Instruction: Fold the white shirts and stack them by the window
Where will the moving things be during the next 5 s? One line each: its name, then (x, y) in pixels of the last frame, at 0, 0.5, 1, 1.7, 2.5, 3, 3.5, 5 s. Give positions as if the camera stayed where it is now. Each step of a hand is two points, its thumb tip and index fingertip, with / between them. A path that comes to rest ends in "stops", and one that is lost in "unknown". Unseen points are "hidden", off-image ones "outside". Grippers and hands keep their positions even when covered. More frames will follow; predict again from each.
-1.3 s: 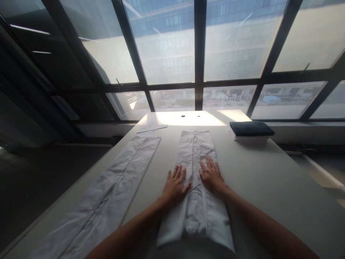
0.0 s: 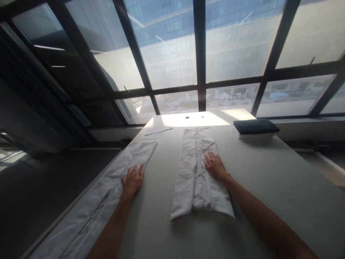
white collared shirt: (198, 169) (198, 168) (200, 167) (207, 169) (209, 170) (203, 171) stops
left hand: (142, 172)/(142, 166) (198, 166)/(198, 157) (197, 167)/(197, 159) (197, 167)/(198, 159) (194, 165)/(197, 158) (170, 158)/(176, 155) (168, 162)/(168, 161) (187, 156)/(184, 150)
right hand: (205, 162)/(205, 155) (200, 165)/(199, 157) (203, 163)/(201, 156) (232, 154)/(226, 151) (228, 166)/(225, 159) stops

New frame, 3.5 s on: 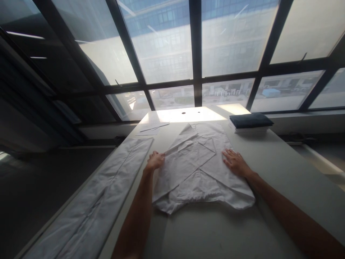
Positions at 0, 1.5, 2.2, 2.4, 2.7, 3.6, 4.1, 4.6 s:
left hand: (165, 158)/(165, 156) (185, 151)/(181, 145) (169, 162)/(170, 156) (178, 175)/(181, 170) (182, 195)/(181, 180) (198, 198)/(203, 183) (201, 216)/(203, 185) (193, 195)/(202, 187)
right hand: (225, 159)/(222, 152) (224, 159)/(221, 152) (218, 166)/(215, 157) (220, 170)/(216, 169) (215, 195)/(212, 179) (201, 202)/(198, 181) (205, 237)/(198, 195) (202, 255)/(192, 213)

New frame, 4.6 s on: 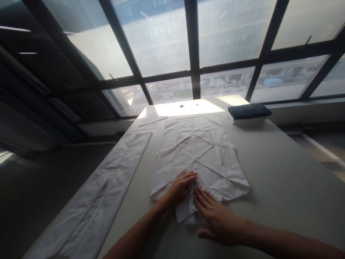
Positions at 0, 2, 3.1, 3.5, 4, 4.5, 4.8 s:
left hand: (190, 185)/(199, 177) (108, 133)/(104, 131) (181, 160)/(182, 154) (181, 159)/(182, 153) (180, 158)/(181, 152) stops
right hand: (199, 236)/(190, 201) (198, 158)/(196, 152) (183, 132)/(180, 138) (252, 127)/(245, 126) (323, 128)/(314, 127) unknown

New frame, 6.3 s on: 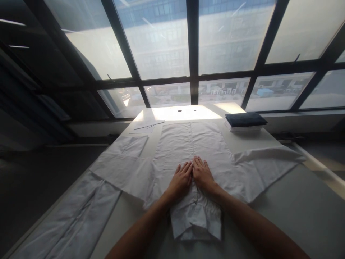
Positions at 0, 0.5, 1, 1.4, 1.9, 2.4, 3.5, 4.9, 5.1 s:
left hand: (191, 175)/(195, 164) (191, 175)/(195, 164) (191, 175)/(195, 164) (190, 175)/(195, 165) (189, 179)/(194, 169) (190, 176)/(194, 167) (190, 178)/(193, 167) (191, 179)/(193, 167) (179, 178)/(180, 167)
right hand: (194, 169)/(193, 159) (194, 169)/(193, 159) (193, 168)/(193, 159) (193, 168)/(192, 159) (195, 173)/(194, 163) (195, 171)/(194, 161) (195, 173)/(193, 162) (195, 173)/(195, 162) (207, 169)/(209, 158)

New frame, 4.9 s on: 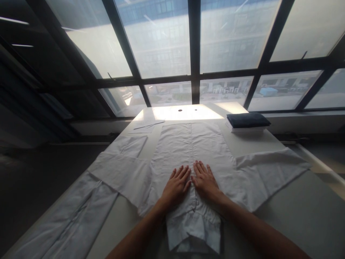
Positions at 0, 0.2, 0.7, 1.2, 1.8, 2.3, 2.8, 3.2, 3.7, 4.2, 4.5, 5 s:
left hand: (190, 182)/(191, 170) (177, 181)/(178, 169) (174, 180)/(175, 170) (192, 192)/(195, 178) (168, 190)/(168, 176) (167, 189)/(168, 176) (168, 189)/(169, 177) (187, 184)/(187, 171) (191, 173)/(192, 163) stops
right hand: (194, 176)/(194, 164) (206, 172)/(208, 160) (213, 172)/(213, 161) (198, 189)/(197, 174) (223, 181)/(223, 168) (223, 180)/(222, 169) (223, 180)/(223, 169) (222, 180)/(222, 168) (223, 180)/(222, 169) (190, 173)/(188, 162) (196, 163)/(197, 153) (215, 146)/(219, 140)

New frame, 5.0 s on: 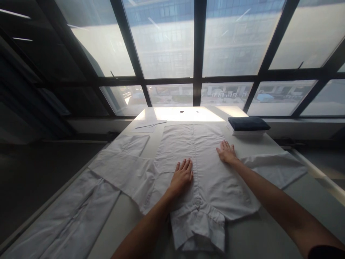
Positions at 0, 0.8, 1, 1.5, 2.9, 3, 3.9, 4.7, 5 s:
white collared shirt: (195, 168) (195, 168) (193, 168) (193, 169) (196, 184) (195, 185) (197, 184) (196, 182) (196, 181)
left hand: (191, 172)/(193, 162) (193, 167)/(195, 158) (187, 162)/(191, 153) (167, 151)/(166, 144) (194, 165)/(196, 156) (195, 165)/(195, 156) (194, 166)/(197, 157) (169, 148)/(168, 142) (191, 158)/(192, 150)
right hand: (217, 148)/(220, 142) (195, 162)/(193, 154) (195, 162)/(193, 153) (194, 162)/(193, 153) (198, 162)/(196, 153) (203, 157)/(202, 149) (194, 159)/(192, 152) stops

